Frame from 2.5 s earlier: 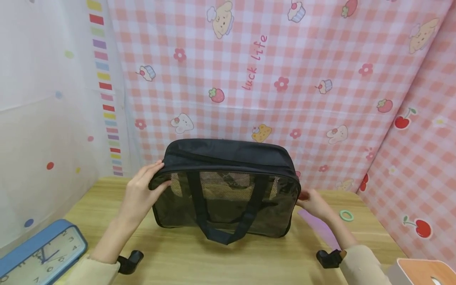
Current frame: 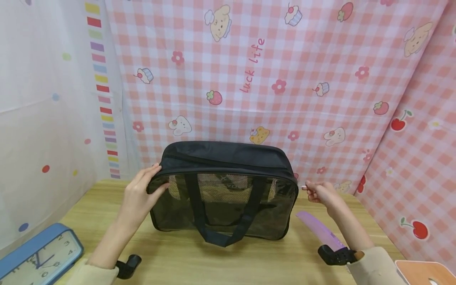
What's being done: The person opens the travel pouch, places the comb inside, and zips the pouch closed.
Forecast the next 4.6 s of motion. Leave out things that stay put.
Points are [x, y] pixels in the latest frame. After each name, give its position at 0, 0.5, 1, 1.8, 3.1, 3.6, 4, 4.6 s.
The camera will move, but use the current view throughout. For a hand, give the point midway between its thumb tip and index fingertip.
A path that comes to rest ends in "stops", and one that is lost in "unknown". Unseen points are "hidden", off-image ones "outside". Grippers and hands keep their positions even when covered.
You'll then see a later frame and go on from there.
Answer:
right hand: [297, 184] [299, 180] [300, 178] [299, 174] [295, 166] [291, 162] [288, 160] [285, 158]

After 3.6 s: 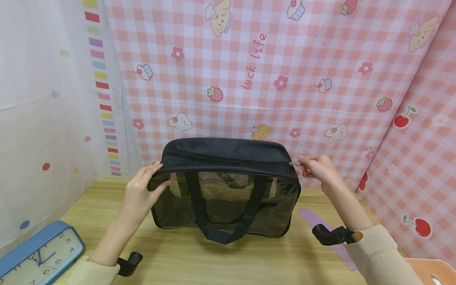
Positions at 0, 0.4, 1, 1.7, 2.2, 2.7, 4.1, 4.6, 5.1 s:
right hand: [292, 160] [290, 157] [286, 156] [283, 156] [276, 153] [272, 152] [257, 146] [245, 146] [237, 145]

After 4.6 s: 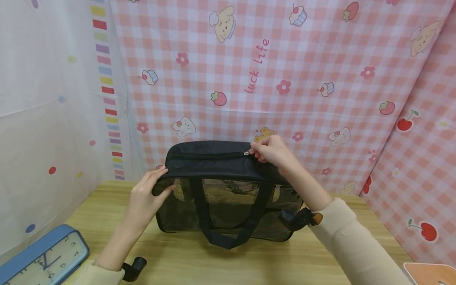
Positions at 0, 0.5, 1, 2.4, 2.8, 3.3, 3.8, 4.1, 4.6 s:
right hand: [249, 149] [241, 148] [229, 150] [202, 153] [195, 153] [184, 154] [175, 150] [170, 153] [207, 151]

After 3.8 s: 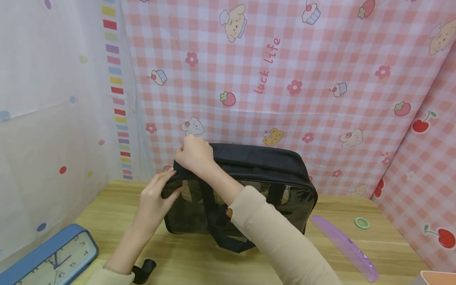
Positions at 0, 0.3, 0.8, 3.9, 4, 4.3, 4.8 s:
purple comb: [347, 243] [347, 243] [347, 243] [348, 220] [348, 219] [351, 217] [357, 189]
left hand: [181, 179] [181, 181] [181, 179] [243, 163] stops
right hand: [185, 151] [180, 154] [217, 152] [356, 219] [357, 218] [360, 215] [376, 189]

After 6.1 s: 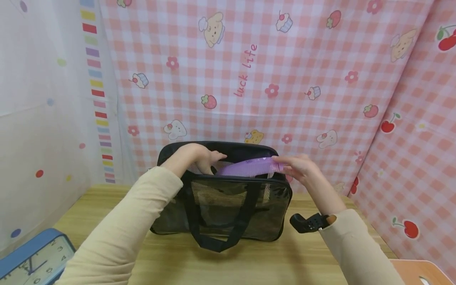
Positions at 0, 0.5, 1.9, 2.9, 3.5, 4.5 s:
purple comb: [252, 167] [223, 214] stops
right hand: [272, 158] [254, 165] [245, 156] [171, 164] [172, 163] [184, 160]

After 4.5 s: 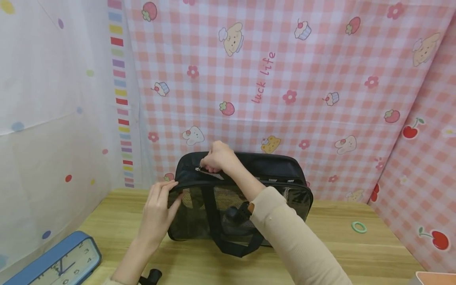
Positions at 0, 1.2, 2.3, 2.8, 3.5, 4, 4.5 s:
right hand: [204, 165] [234, 164] [250, 162] [253, 158] [267, 160] [279, 162] [289, 165]

